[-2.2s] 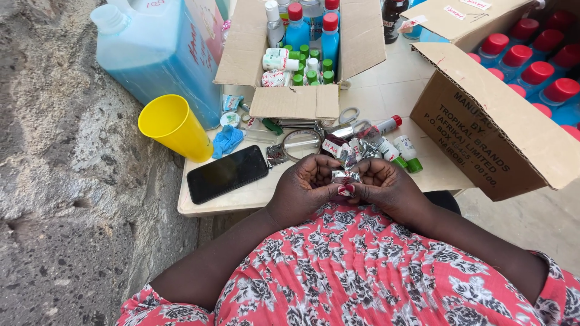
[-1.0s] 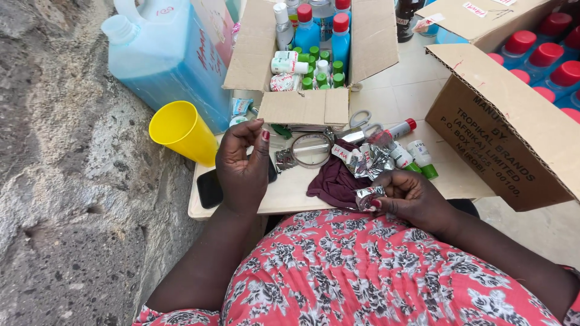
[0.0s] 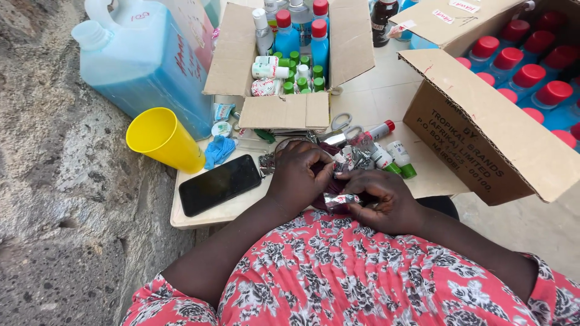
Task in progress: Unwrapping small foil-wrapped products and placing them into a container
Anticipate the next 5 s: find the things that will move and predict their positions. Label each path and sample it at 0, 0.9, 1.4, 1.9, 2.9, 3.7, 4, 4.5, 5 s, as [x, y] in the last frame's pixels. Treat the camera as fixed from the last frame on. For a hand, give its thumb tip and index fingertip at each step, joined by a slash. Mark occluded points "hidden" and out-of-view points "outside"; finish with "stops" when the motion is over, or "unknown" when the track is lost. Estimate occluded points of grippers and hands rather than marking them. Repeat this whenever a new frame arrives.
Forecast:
small foil-wrapped white tablet: [342, 200] [343, 182] [356, 178] [351, 178] [348, 182] [352, 180] [356, 184] [350, 183] [342, 187]
crumpled foil wrapper with red-lettered label: [353, 160] [341, 158] hidden hidden hidden hidden hidden hidden hidden
left hand: [331, 162]/[329, 162] [316, 173]/[313, 178] [345, 189]/[348, 187] [354, 197]/[345, 189] [344, 183]/[347, 180] [350, 185]/[353, 180] [354, 189]/[357, 185] [347, 191]/[352, 182] [339, 193]/[345, 174]
right hand: [346, 204]/[347, 195] [351, 186]/[353, 181] [349, 185]/[353, 179] [346, 184]/[351, 178] [345, 191]/[350, 183] [349, 186]/[359, 177] [347, 190]/[362, 174] [347, 191]/[358, 176] [353, 183]/[354, 182]

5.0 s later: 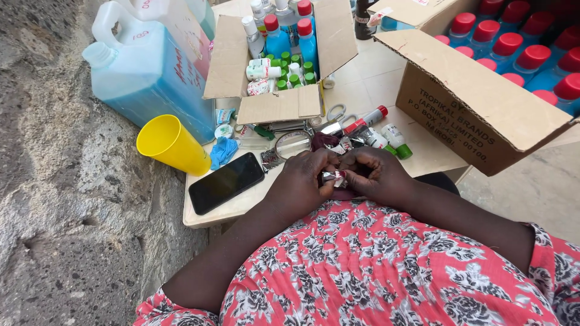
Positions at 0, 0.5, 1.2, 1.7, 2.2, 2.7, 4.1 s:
small foil-wrapped white tablet: [333, 177] [336, 176] [339, 163] [341, 170] [301, 163] [303, 163] [316, 190]
crumpled foil wrapper with red-lettered label: hidden hidden hidden hidden [343, 158] [333, 155] [324, 147]
left hand: [331, 183]/[334, 164] [331, 183]/[333, 166] [340, 178]/[336, 159] [341, 188]/[332, 169] [307, 171]/[301, 162] [306, 173]/[297, 160] [313, 195]/[314, 183]
right hand: [344, 172]/[345, 172] [338, 182]/[343, 169] [347, 171]/[351, 163] [348, 182]/[353, 178] [364, 154]/[371, 147] [335, 146]/[343, 145] [329, 140]/[332, 131]

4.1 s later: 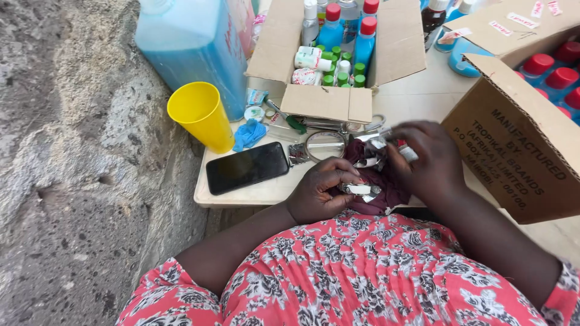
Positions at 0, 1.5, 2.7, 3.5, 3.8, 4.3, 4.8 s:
small foil-wrapped white tablet: [361, 190] [299, 155] [375, 164] [368, 166] stops
crumpled foil wrapper with red-lettered label: [373, 149] [385, 137] stops
maroon cloth: [381, 186] [395, 160] [394, 190] stops
left hand: [356, 195]/[360, 183] [294, 158]/[300, 148] [376, 168]/[374, 158] [371, 173]/[370, 163] [369, 174]/[369, 166] [375, 169]/[369, 161] [376, 175]/[371, 166]
right hand: [385, 144]/[392, 135] [321, 156]/[325, 153] [407, 165]/[413, 180] [383, 175]/[386, 173] [385, 175]/[387, 173] [391, 174]/[396, 172] [386, 178]/[386, 165]

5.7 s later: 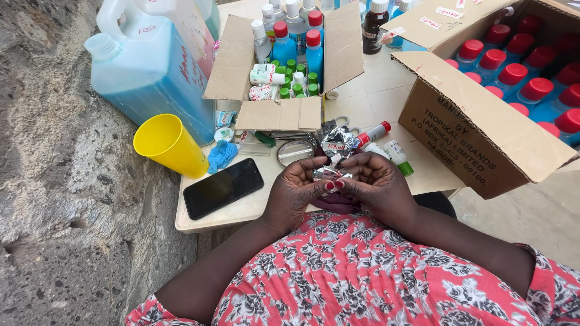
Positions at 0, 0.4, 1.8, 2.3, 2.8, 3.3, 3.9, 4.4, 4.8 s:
small foil-wrapped white tablet: [331, 174] [326, 175] [344, 179] [356, 194] [357, 195] [356, 192] [350, 192] stops
crumpled foil wrapper with red-lettered label: [336, 142] [336, 142] [336, 142] [336, 142] [336, 142] [342, 159] [331, 160] [328, 157] [335, 161]
left hand: [332, 184]/[324, 163] [326, 181]/[320, 167] [333, 190]/[327, 165] [300, 165]/[296, 156] [325, 165]/[326, 157] [330, 178]/[330, 173] [315, 168]/[317, 159] [331, 183]/[330, 180] [326, 179]/[326, 169]
right hand: [343, 183]/[342, 167] [348, 178]/[339, 171] [345, 189]/[343, 180] [355, 198]/[355, 189] [360, 202]/[358, 191] [354, 198]/[353, 187] [347, 199]/[347, 189] [343, 201]/[342, 189] [347, 198]/[345, 189]

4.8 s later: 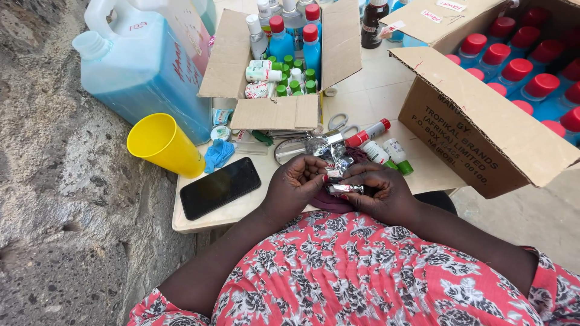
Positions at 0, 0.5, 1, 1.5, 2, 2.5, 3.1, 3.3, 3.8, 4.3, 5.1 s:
small foil-wrapped white tablet: [345, 188] [343, 193] [347, 195] [349, 194] [351, 191] [351, 201] [354, 197] [354, 197] [351, 201] [347, 195] [364, 196]
crumpled foil wrapper with red-lettered label: [333, 158] [330, 162] [324, 165] [322, 163] [322, 165] [318, 169] [331, 167] [333, 165] [339, 171] [332, 169] [356, 164]
left hand: [324, 176]/[324, 166] [327, 177]/[329, 172] [308, 158]/[307, 151] [303, 156]/[296, 151] [302, 158]/[296, 146] [296, 155]/[292, 151] [328, 181]/[334, 173] [328, 181]/[330, 178] [336, 188]/[338, 184] [334, 183]/[332, 179] [343, 194]/[349, 183]
right hand: [345, 195]/[342, 186] [346, 202]/[340, 190] [345, 202]/[344, 194] [349, 200]/[346, 191] [350, 198]/[349, 187] [350, 208]/[347, 198] [354, 206]/[351, 194] [353, 207]/[351, 195] [350, 211]/[349, 200] [347, 204]/[346, 192] [366, 204]/[366, 195]

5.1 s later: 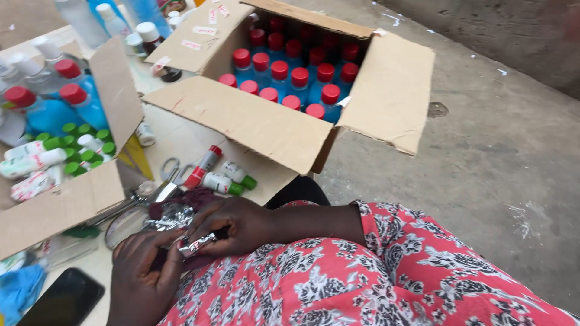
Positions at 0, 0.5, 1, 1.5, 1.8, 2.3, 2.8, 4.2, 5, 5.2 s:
small foil-wrapped white tablet: [197, 244] [195, 245] [194, 249] [188, 252] [184, 254] [189, 254] [190, 259] [182, 267] [177, 260] [177, 254]
crumpled foil wrapper with red-lettered label: [170, 218] [171, 218] [172, 224] [162, 234] [157, 239] [156, 239] [157, 241] [157, 236] [145, 256] [147, 253]
left hand: [179, 252]/[179, 237] [172, 252]/[172, 247] [171, 252]/[168, 244] [160, 252]/[160, 251] [149, 251]/[153, 250] [142, 249]/[148, 249] [141, 249]/[148, 248] [133, 247]/[131, 244] [135, 279]/[139, 286] [126, 278]/[133, 285]
right hand: [204, 250]/[197, 243] [204, 251]/[202, 242] [204, 254]/[200, 244] [189, 258]/[186, 250] [185, 259]/[181, 250] [188, 259]/[182, 253] [186, 261]/[179, 258] [183, 264]/[179, 264] [184, 270]/[178, 258] [185, 262]/[174, 253]

